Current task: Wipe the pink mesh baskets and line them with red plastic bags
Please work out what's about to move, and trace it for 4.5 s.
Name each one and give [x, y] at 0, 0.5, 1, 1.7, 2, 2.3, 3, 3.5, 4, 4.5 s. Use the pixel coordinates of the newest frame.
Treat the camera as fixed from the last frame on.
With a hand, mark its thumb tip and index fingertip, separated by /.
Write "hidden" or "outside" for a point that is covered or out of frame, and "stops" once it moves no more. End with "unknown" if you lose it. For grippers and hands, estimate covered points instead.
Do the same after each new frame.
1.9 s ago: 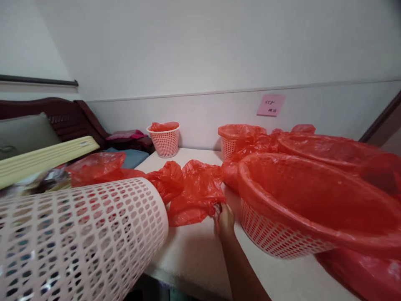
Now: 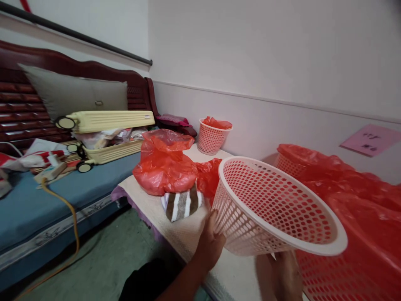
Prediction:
brown and white striped cloth: [182, 204] [185, 202] [191, 216] [215, 256] [217, 260] [216, 258] [226, 269] [228, 265] [220, 271] [218, 269]
left hand: [222, 235]/[216, 211] [183, 221]/[181, 206] [189, 238]/[192, 236] [200, 240]/[201, 241] [191, 227]/[208, 239] [202, 244]/[203, 238] [214, 255]/[210, 245] [213, 248]/[209, 242] [209, 248]/[207, 242] [213, 250]/[212, 246]
right hand: [279, 241]/[276, 229] [274, 251]/[270, 247] [232, 254]/[229, 262] [226, 259]/[220, 244] [239, 269]/[230, 246] [248, 258]/[227, 242] [243, 274]/[231, 246] [251, 265]/[244, 245] [233, 259]/[226, 245] [228, 257]/[225, 249]

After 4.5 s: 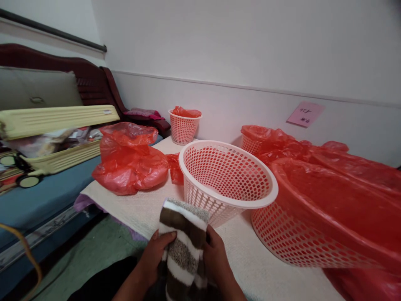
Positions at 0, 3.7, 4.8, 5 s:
brown and white striped cloth: [184, 247] [192, 290] [203, 267] [204, 270]
left hand: [179, 232]/[180, 229] [161, 239]/[167, 244] [179, 243]/[186, 244] [183, 249]/[186, 246]
right hand: [196, 234]/[194, 228] [232, 261]/[227, 250] [235, 249]/[239, 250] [238, 254]/[239, 256]

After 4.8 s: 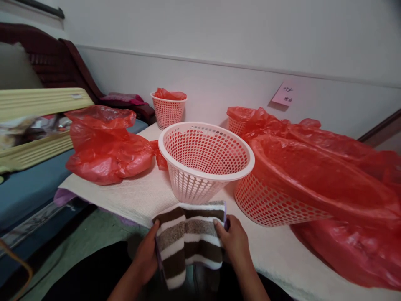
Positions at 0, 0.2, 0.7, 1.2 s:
brown and white striped cloth: [189, 238] [190, 240] [190, 251] [187, 250]
left hand: [165, 222]/[174, 222] [169, 226]/[173, 224] [163, 229]/[169, 230] [166, 231]/[174, 230]
right hand: [217, 220]/[221, 220] [220, 223]/[221, 225] [232, 224]/[227, 225] [222, 236]/[223, 233]

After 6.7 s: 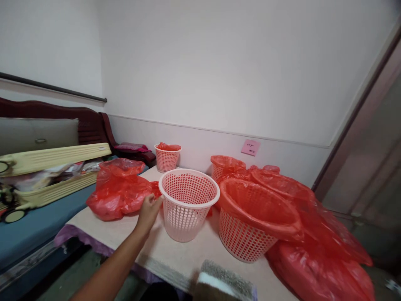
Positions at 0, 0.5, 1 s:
empty pink mesh basket: [187, 203] [187, 215] [170, 248]
left hand: [165, 194]/[162, 195] [157, 205]/[159, 191] [188, 282]/[199, 250]

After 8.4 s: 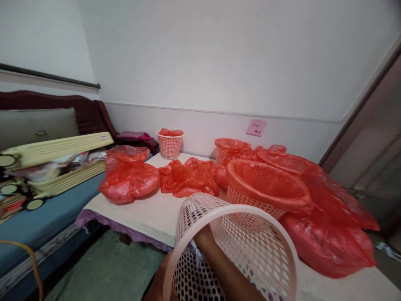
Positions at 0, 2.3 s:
brown and white striped cloth: [197, 249] [195, 240]
right hand: [186, 219]/[186, 214] [202, 255]/[195, 251]

